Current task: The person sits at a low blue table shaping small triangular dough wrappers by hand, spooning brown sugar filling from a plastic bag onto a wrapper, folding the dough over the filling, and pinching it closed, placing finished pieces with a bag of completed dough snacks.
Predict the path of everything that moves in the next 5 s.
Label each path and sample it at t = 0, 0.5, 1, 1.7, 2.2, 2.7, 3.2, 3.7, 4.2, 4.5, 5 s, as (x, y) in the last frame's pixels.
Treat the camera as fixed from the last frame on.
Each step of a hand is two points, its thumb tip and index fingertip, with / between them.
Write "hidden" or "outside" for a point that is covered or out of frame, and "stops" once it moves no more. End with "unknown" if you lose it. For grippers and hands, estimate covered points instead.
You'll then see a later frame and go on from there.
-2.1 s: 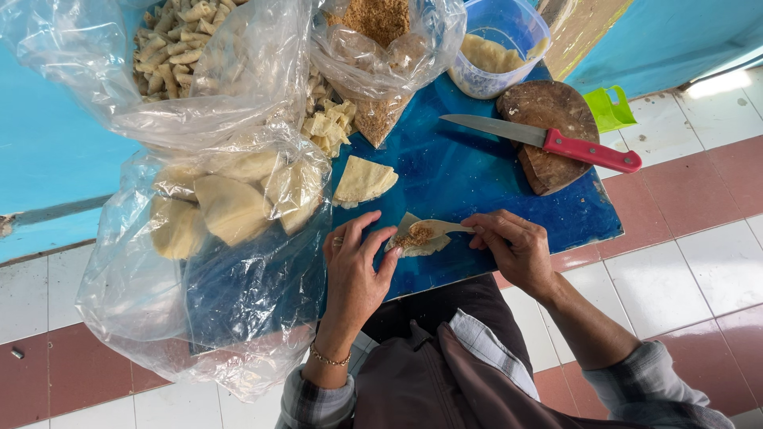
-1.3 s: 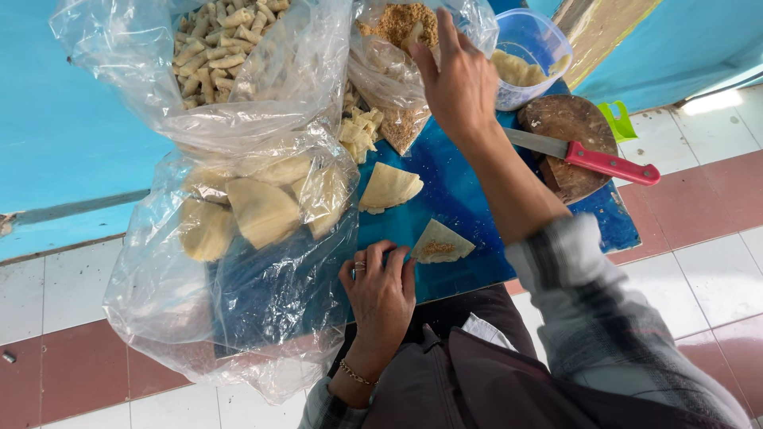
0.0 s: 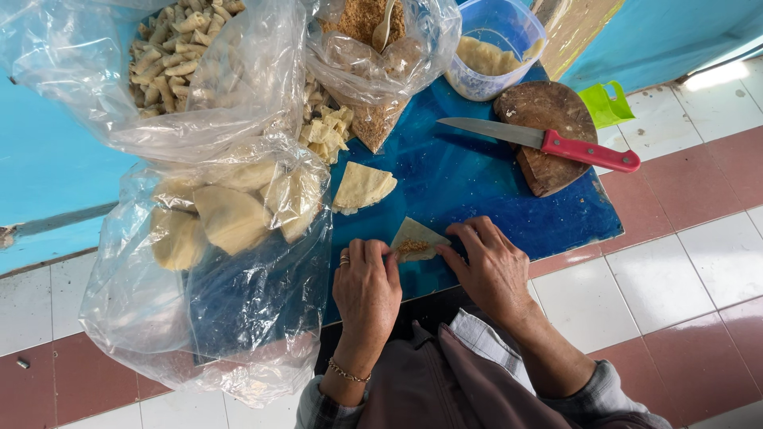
thin triangular dough wrapper: (416, 242) (415, 239) (413, 238) (410, 233) (413, 233) (411, 233) (408, 231) (405, 230) (409, 220) (402, 213) (391, 242)
left hand: (394, 255)/(385, 255) (403, 252)/(396, 249) (401, 262)/(405, 243) (410, 245)/(407, 241) (405, 235)/(400, 236) (407, 239)/(402, 239) (405, 240)/(403, 233) (404, 243)/(402, 228) (407, 234)/(405, 218) (401, 218)/(396, 211) (396, 250)/(389, 233)
right hand: (438, 247)/(451, 233) (429, 251)/(435, 236) (423, 269)/(417, 245) (418, 244)/(422, 234) (422, 254)/(418, 241) (418, 249)/(417, 241) (416, 235)/(416, 226) (417, 237)/(413, 224) (427, 231)/(413, 212) (412, 233)/(401, 207) (403, 249)/(400, 233)

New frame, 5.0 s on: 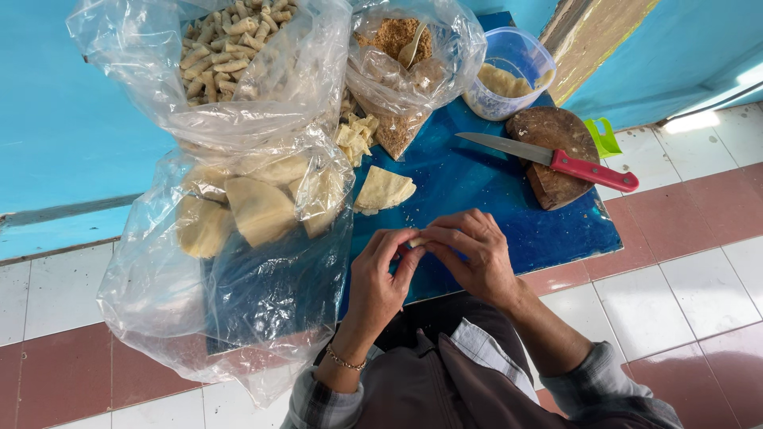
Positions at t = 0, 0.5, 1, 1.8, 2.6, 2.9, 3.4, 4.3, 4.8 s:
thin triangular dough wrapper: hidden hidden hidden (386, 184) (431, 238) stops
left hand: (422, 248)/(416, 231) (403, 261)/(397, 252) (397, 263)/(398, 257) (411, 230)/(387, 191) (409, 264)/(410, 249) (420, 267)/(414, 250) stops
right hand: (426, 248)/(426, 232) (421, 260)/(407, 250) (323, 60)/(325, 32) (381, 178)/(378, 172) (439, 275)/(425, 250) (447, 248)/(439, 226) (472, 125)/(475, 81) (479, 121)/(481, 91) (469, 231)/(435, 218)

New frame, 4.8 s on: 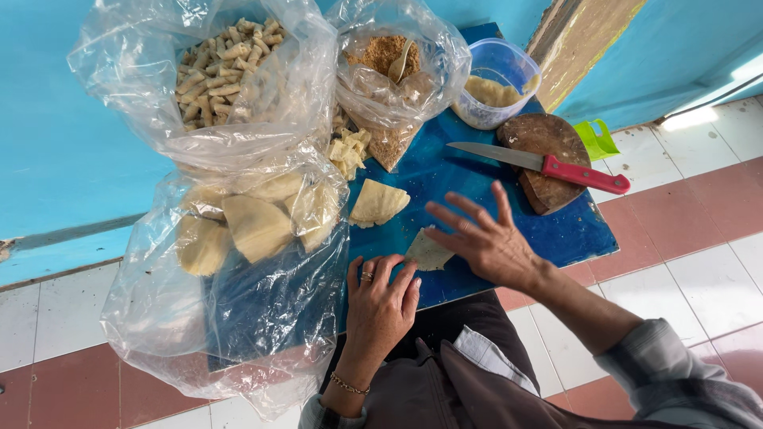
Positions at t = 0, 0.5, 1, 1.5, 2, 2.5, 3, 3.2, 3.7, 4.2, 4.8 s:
small pale plastic spoon: (399, 63) (399, 63) (399, 63) (399, 63) (398, 54) (396, 46) (394, 59) (402, 65) (460, 218) (453, 244) (449, 246)
left hand: (417, 281)/(412, 264) (416, 280)/(412, 263) (416, 279)/(411, 265) (415, 280)/(411, 265) (415, 279)/(410, 261) (415, 277)/(410, 261) (415, 280)/(409, 264) (416, 278)/(410, 264) (414, 255)/(412, 242) (426, 262)/(419, 234) (426, 259)/(422, 240)
right hand: (465, 240)/(430, 229) (463, 235)/(430, 216) (450, 268)/(439, 245) (442, 215)/(435, 191) (409, 76)/(413, 71) (398, 71)/(394, 71) (411, 68)/(404, 60) (421, 76)/(413, 67) (484, 228)/(478, 221) (477, 256)/(468, 247) (480, 268)/(468, 257)

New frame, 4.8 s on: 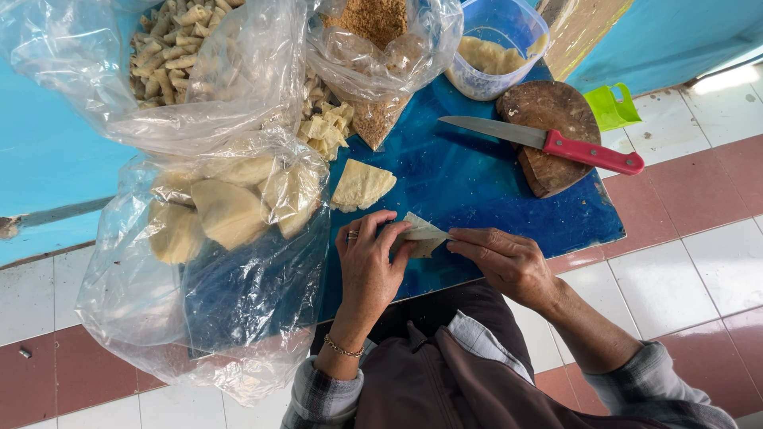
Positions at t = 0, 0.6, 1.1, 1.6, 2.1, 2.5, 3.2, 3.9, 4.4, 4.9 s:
small pale plastic spoon: (433, 235) (438, 237) (431, 108) hidden hidden hidden hidden hidden hidden hidden
thin triangular dough wrapper: (421, 237) (424, 235) (422, 234) (416, 235) (414, 237) (414, 236) (410, 229) (409, 226) stops
left hand: (412, 246)/(407, 226) (418, 252)/(412, 234) (422, 245)/(421, 231) (390, 246)/(379, 240) (394, 242)/(387, 240) (407, 249)/(399, 226) (402, 241)/(401, 235) (410, 250)/(410, 241) (410, 242)/(408, 236) (406, 233)/(402, 226)
right hand: (468, 256)/(454, 245) (478, 257)/(462, 249) (471, 129)/(462, 119) (428, 191)/(431, 186) (436, 240)/(446, 232) (431, 250)/(435, 229) (419, 250)/(410, 237) (420, 237)/(416, 228) stops

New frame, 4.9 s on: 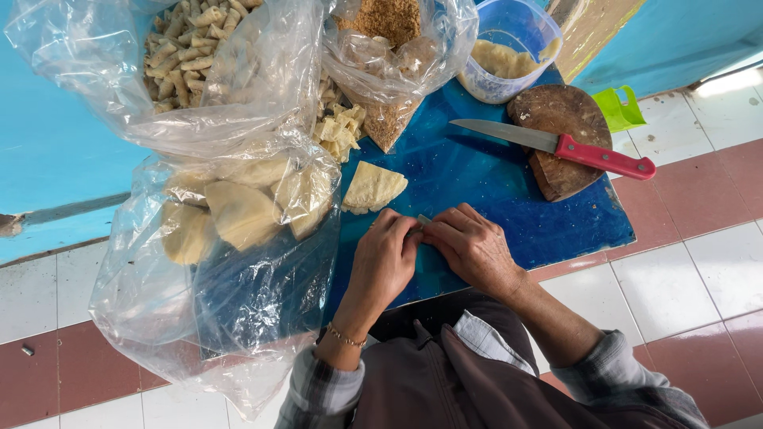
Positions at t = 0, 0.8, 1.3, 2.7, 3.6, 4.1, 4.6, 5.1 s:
thin triangular dough wrapper: hidden hidden hidden (366, 186) (398, 130) (420, 245) stops
left hand: (417, 236)/(414, 229) (415, 230)/(414, 223) (413, 225)/(416, 208) (372, 235)/(373, 218) (385, 240)/(376, 207) (392, 269)/(401, 243) stops
right hand: (428, 240)/(427, 229) (427, 235)/(428, 219) (442, 236)/(425, 210) (374, 195)/(371, 189) (409, 122)/(407, 121) (438, 282)/(418, 258) (496, 107)/(503, 47) (484, 105)/(485, 60)

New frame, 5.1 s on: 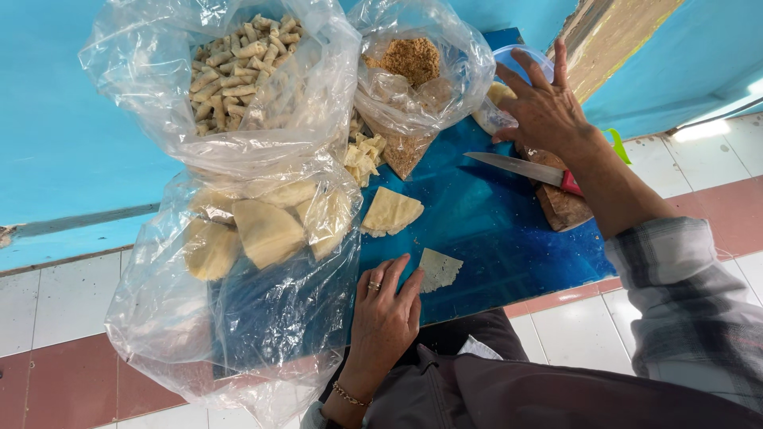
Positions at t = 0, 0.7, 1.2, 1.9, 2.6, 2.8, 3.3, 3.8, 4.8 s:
right hand: (494, 141)/(495, 102) (474, 253)/(459, 234) (498, 141)/(498, 121) (461, 266)/(429, 257) (474, 261)/(434, 256) (470, 257)/(428, 256) (475, 265)/(452, 265) (406, 72)/(404, 77) (412, 76)/(417, 71)

